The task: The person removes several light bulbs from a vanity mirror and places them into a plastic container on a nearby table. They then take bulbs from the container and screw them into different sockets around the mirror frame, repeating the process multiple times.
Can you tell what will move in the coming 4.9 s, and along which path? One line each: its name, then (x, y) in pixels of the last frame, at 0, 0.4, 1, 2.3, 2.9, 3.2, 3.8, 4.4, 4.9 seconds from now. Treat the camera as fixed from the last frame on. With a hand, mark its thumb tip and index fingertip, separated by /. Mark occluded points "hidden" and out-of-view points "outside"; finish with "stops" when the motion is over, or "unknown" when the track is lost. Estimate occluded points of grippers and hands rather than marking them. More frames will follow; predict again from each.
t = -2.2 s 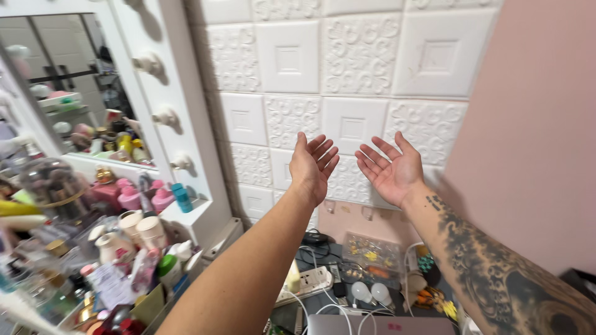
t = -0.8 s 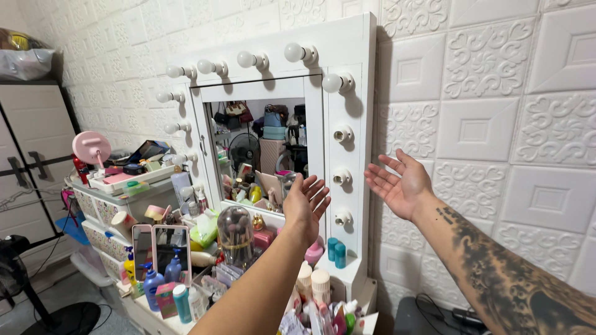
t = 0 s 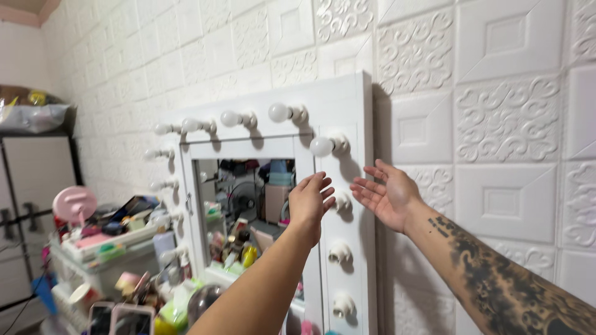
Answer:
left hand: (319, 177)/(324, 175) (317, 143)/(303, 128) (329, 139)/(315, 136) (329, 146)/(319, 130) (328, 155)/(331, 134) (324, 154)/(330, 135) (334, 138)/(322, 136) (332, 150)/(321, 135) (310, 143)/(310, 156)
right hand: (381, 162)/(367, 170) (349, 126)/(338, 135) (343, 136)/(332, 143) (349, 135)/(341, 142) (349, 134)/(341, 141) (350, 133)/(341, 140) (350, 134)/(341, 140) (350, 136)/(344, 144) (339, 147)/(338, 151)

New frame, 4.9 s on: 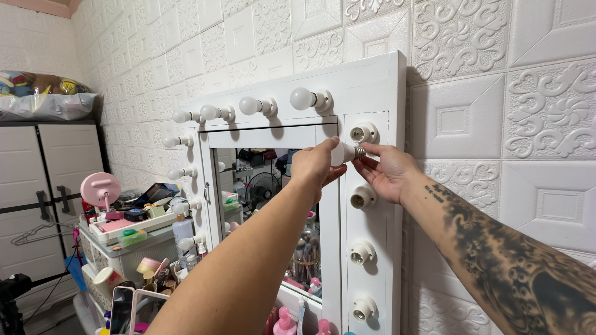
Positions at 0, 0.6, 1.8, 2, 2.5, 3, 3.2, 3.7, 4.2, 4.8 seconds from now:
white light bulb: (343, 154) (354, 152) outside outside outside outside outside outside outside outside
left hand: (334, 138)/(331, 153) (328, 141)/(331, 144) outside outside outside outside outside outside outside outside
right hand: (365, 143)/(362, 148) (373, 144)/(369, 148) outside outside outside outside outside outside outside outside

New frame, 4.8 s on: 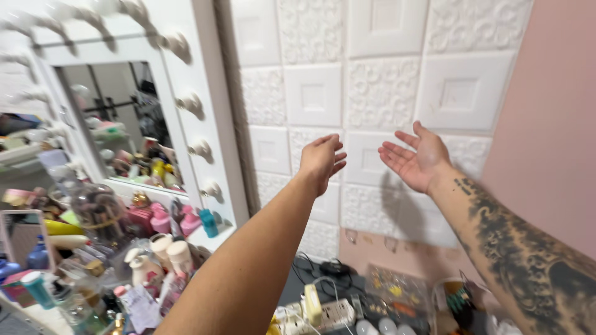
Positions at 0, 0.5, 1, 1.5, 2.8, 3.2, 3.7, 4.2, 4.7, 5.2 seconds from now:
white light bulb: (108, 5) (108, 5) (108, 5) (108, 5) (145, 26) (149, 25) (154, 21) (151, 22) (156, 21) (151, 23)
left hand: (336, 137)/(336, 137) (235, 84)/(250, 93) (52, 66)/(98, 76) outside/(37, 53) (152, 35)/(149, 14) (157, 30)/(152, 15) (158, 20)/(154, 14) (155, 36)/(160, 23) (158, 23)/(157, 13) (159, 25)/(149, 11)
right hand: (417, 122)/(395, 133) (359, 74)/(336, 92) (212, 50)/(207, 71) (129, 26)/(138, 48) (171, 4)/(172, 17) (164, 16)/(163, 24) (168, 22)/(164, 24) (171, 22)/(165, 25) (176, 26)/(173, 28) (165, 23)/(163, 26)

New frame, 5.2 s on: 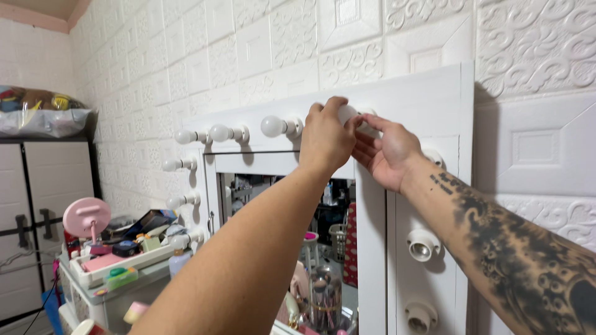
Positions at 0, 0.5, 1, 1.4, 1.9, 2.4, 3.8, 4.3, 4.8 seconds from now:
white light bulb: (347, 115) (349, 117) (344, 115) (347, 119) (347, 116) (353, 115) (468, 135) outside hidden
left hand: (358, 118)/(344, 100) (348, 134)/(361, 116) (357, 108)/(338, 106) (352, 98)/(340, 108) (356, 123)/(342, 109) (346, 94)/(331, 117) (448, 113)/(456, 117) outside unknown
right hand: (371, 115)/(360, 119) (373, 117)/(357, 122) (372, 118)/(362, 124) (368, 115)/(356, 118) (371, 114)/(358, 119) (372, 115)/(360, 118) (548, 111)/(520, 121) unknown

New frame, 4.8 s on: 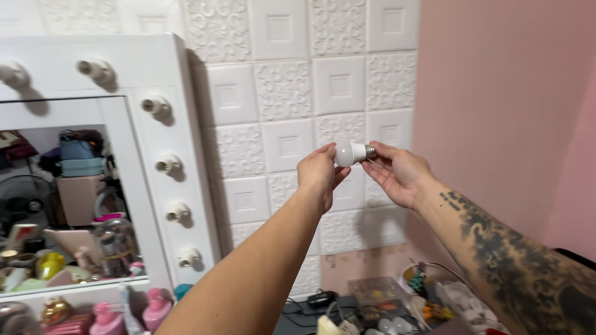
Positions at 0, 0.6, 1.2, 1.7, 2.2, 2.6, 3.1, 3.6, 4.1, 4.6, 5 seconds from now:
white light bulb: (351, 153) (397, 183) (383, 216) (367, 250) (358, 286) (358, 292) (362, 305) (362, 305) hidden hidden hidden
left hand: (330, 151)/(336, 144) (399, 180)/(400, 175) (383, 213)/(381, 208) (367, 242)/(366, 240) (364, 281)/(358, 273) (368, 284)/(357, 280) (355, 267)/(351, 268) (349, 210)/(342, 208) (312, 174)/(300, 172) (166, 205)/(168, 199) (86, 217)/(96, 209)
right hand: (379, 144)/(369, 145) (438, 174)/(430, 177) (414, 206)/(406, 207) (392, 237)/(386, 239) (379, 271)/(375, 273) (377, 280)/(375, 280) (386, 253)/(378, 259) (395, 191)/(382, 197) (369, 153)/(352, 161) (279, 172)/(262, 183) (217, 173)/(200, 184)

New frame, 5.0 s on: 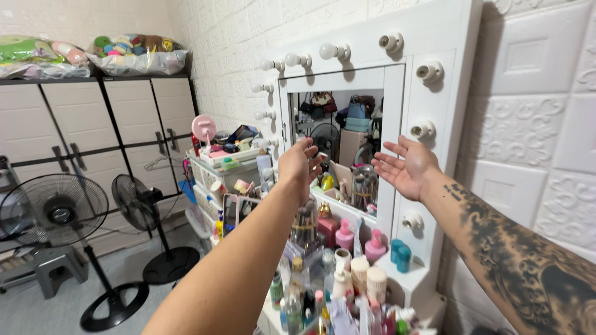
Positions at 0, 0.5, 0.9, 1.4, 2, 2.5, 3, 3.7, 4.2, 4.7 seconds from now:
white light bulb: (329, 51) (329, 51) (329, 51) (329, 51) (322, 87) (324, 87) (325, 87) (327, 84) stops
left hand: (303, 141)/(311, 140) (314, 131)/(319, 131) (310, 114)/(316, 114) (309, 98)/(314, 98) (326, 83)/(325, 77) (329, 90)/(329, 80) (329, 89)/(329, 79) (334, 82)/(330, 74) (333, 85)/(332, 76) (335, 83)/(335, 78)
right hand: (403, 138)/(385, 145) (372, 123)/(360, 131) (358, 110)/(349, 118) (347, 95)/(339, 102) (342, 83)/(337, 88) (338, 84)/(331, 85) (339, 83)/(333, 84) (342, 81)/(336, 79) stops

